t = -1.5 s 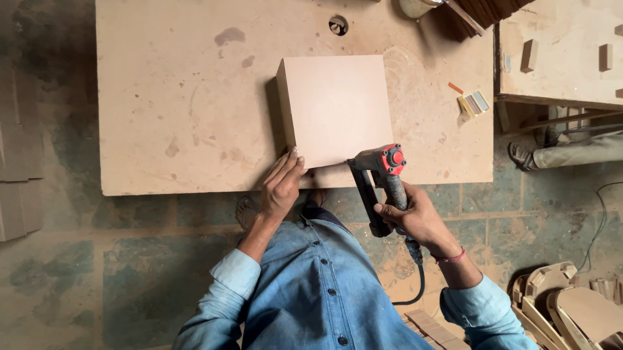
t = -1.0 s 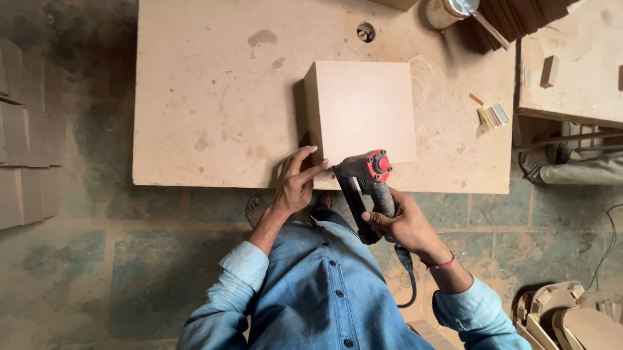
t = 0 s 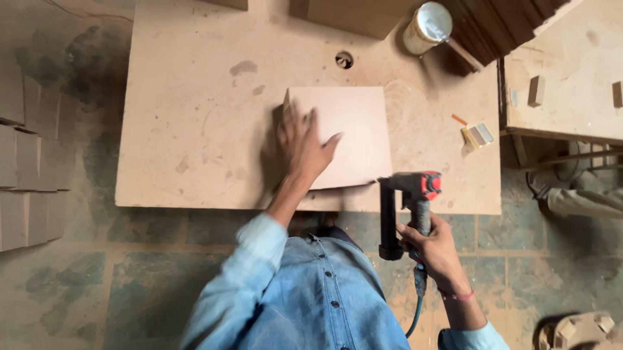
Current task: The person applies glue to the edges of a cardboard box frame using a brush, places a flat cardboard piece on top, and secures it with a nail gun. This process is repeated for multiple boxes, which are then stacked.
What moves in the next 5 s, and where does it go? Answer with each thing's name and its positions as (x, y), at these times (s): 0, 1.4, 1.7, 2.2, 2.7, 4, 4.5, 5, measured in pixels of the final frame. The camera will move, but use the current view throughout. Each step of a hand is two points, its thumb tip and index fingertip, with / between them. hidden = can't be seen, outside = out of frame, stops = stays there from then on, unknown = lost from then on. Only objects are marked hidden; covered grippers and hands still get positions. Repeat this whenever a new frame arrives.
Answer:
red and grey pneumatic nail gun: (411, 204) (430, 140) (425, 146) (428, 146) (422, 147) (448, 157) (431, 181) (432, 183)
closed square cardboard box: (340, 136) (333, 159) (329, 159) (331, 158) (330, 158) (330, 155) (335, 155) (337, 155)
left hand: (340, 137)/(313, 109) (374, 115)/(355, 86) (339, 95)/(322, 90) (337, 94)/(321, 89) (334, 94)/(322, 90) (337, 92)/(326, 88) (340, 91)/(330, 88) (344, 89)/(333, 86)
right hand: (399, 226)/(403, 219) (425, 159)/(433, 147) (405, 159)/(411, 140) (393, 149)/(389, 147) (400, 175)/(420, 140) (449, 174)/(455, 171) (433, 199)/(438, 193) (433, 200)/(440, 196)

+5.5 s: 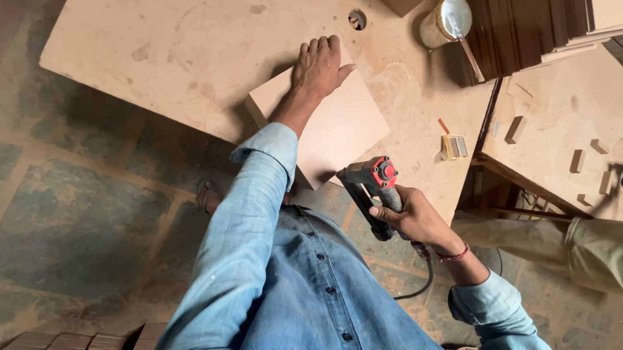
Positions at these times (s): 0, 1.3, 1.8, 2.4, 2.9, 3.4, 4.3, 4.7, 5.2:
red and grey pneumatic nail gun: (373, 190) (413, 172) (432, 128) (422, 114) (406, 134) (406, 135) (378, 169) (395, 167) (426, 178)
closed square cardboard box: (318, 114) (274, 81) (310, 93) (311, 97) (316, 94) (315, 93) (317, 95) (320, 96) (345, 101)
left hand: (355, 65)/(332, 43) (265, 39)/(242, 5) (371, 127)/(364, 102) (366, 123)/(367, 107) (345, 153)/(343, 132) (345, 153)/(342, 133) (330, 176)/(325, 151) (284, 143)/(287, 90) (324, 157)/(315, 124)
right hand: (372, 210)/(380, 208) (406, 182)/(406, 182) (427, 142)/(428, 140) (421, 129)/(423, 128) (406, 151)/(410, 149) (403, 152)/(408, 148) (380, 189)/(390, 187) (395, 186)/(400, 184) (420, 189)/(419, 193)

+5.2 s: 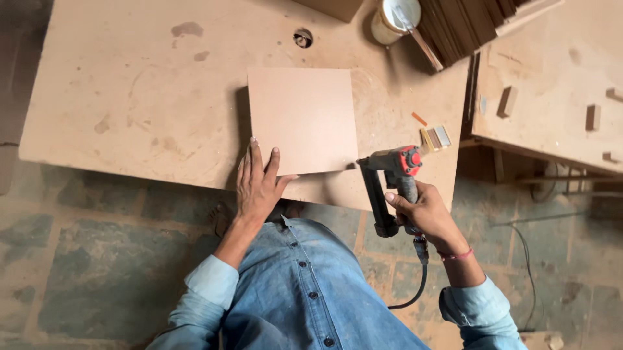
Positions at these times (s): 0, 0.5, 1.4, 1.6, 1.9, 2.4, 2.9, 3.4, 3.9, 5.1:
red and grey pneumatic nail gun: (392, 182) (374, 188) (323, 193) (300, 194) (277, 194) (353, 185) (389, 168) (388, 155) stops
closed square cardboard box: (302, 121) (300, 122) (298, 123) (297, 123) (297, 122) (299, 123) (301, 125) (286, 128) outside hidden
left hand: (294, 178)/(276, 149) (279, 180)/(273, 156) (267, 181)/(267, 166) (258, 183)/(266, 168) (251, 191)/(269, 168) (255, 189)/(265, 167) (262, 147)/(247, 127) (238, 170)/(229, 162) (138, 58)/outside unknown
right hand: (388, 194)/(391, 198) (371, 202)/(378, 207) (327, 208)/(339, 214) (308, 214)/(318, 216) (288, 213)/(302, 219) (359, 194)/(363, 206) (396, 174)/(391, 174) (322, 170)/(330, 132) (364, 16)/(358, 9) unknown

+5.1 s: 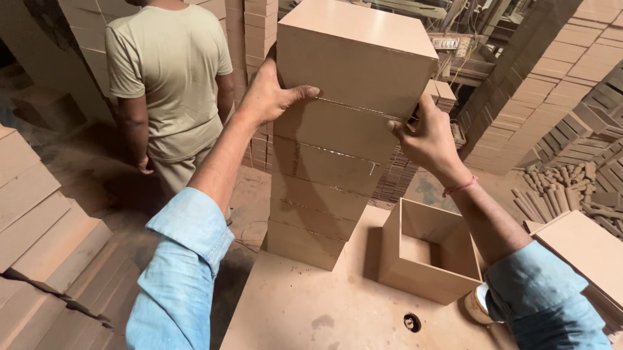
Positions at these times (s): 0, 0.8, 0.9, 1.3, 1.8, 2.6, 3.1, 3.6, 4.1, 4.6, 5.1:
closed square cardboard box: (356, 56) (329, 91) (329, 91) hidden hidden hidden hidden hidden hidden hidden hidden
open square cardboard box frame: (434, 243) (434, 243) (434, 243) (423, 240) outside outside outside outside outside outside outside
glue brush: (526, 337) (526, 337) (526, 337) (526, 337) (526, 337) (506, 323) outside outside outside outside outside
left hand: (319, 93)/(301, 61) (282, 121)/(252, 94) (254, 189)/(237, 165) outside outside outside outside outside outside outside outside
right hand: (390, 121)/(402, 92) (428, 174)/(443, 144) (455, 215)/(465, 188) (433, 285)/(430, 275) outside (517, 324)/(516, 327) outside outside outside outside outside

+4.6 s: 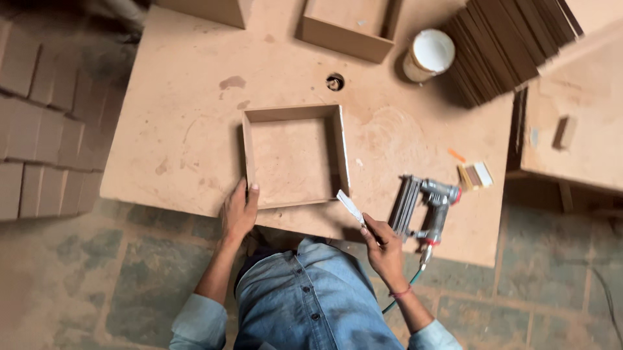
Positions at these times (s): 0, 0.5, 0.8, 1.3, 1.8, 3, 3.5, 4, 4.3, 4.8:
open square cardboard box frame: (295, 157) (299, 157) (297, 149) (270, 159) (275, 164) (310, 159) (308, 162) (295, 169) stops
glue brush: (358, 216) (327, 223) (301, 230) (347, 186) (323, 231) (388, 230) (453, 68) (458, 80) stops
flat square cardboard panel: (599, 14) (599, 14) (599, 14) (599, 14) (599, 14) (599, 14) (599, 14) outside outside (277, 170)
left hand: (254, 186)/(249, 180) (244, 166)/(261, 139) (259, 182)/(252, 167) (299, 204)/(291, 204) (232, 199)/(231, 191) (231, 202)/(230, 194) (297, 216)/(306, 191) (286, 221)/(288, 185) (299, 191)/(283, 152) (273, 218)/(248, 167)
right hand: (363, 231)/(365, 217) (331, 241)/(334, 222) (303, 248)/(309, 232) (352, 200)/(356, 186) (332, 245)/(332, 226) (387, 242)/(395, 231) (444, 64)/(447, 58) (539, 32)/outside (461, 105)/(470, 83) (343, 191)/(355, 176)

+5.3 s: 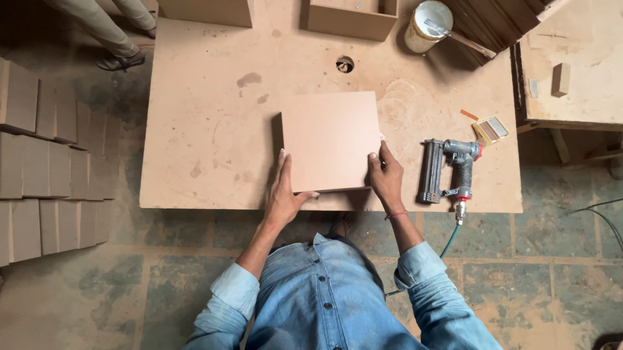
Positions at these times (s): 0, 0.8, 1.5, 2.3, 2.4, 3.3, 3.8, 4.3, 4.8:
red and grey pneumatic nail gun: (450, 168) (450, 168) (451, 168) (418, 201) (412, 204) (367, 205) (359, 208) (320, 206) (354, 206)
left hand: (316, 194)/(286, 153) (298, 194)/(287, 170) (297, 194)/(287, 173) (304, 193)/(293, 171) (305, 193)/(294, 171) (300, 192)/(296, 169) (302, 192)/(299, 171) (294, 191)/(298, 169) (294, 187)/(296, 170)
right hand: (371, 153)/(383, 139) (380, 188)/(380, 175) (455, 174)/(477, 174) (414, 218)/(422, 222) (407, 221)/(416, 224) (363, 225)/(372, 220) (356, 226)/(370, 227) (319, 228)/(330, 221) (352, 228)/(364, 228)

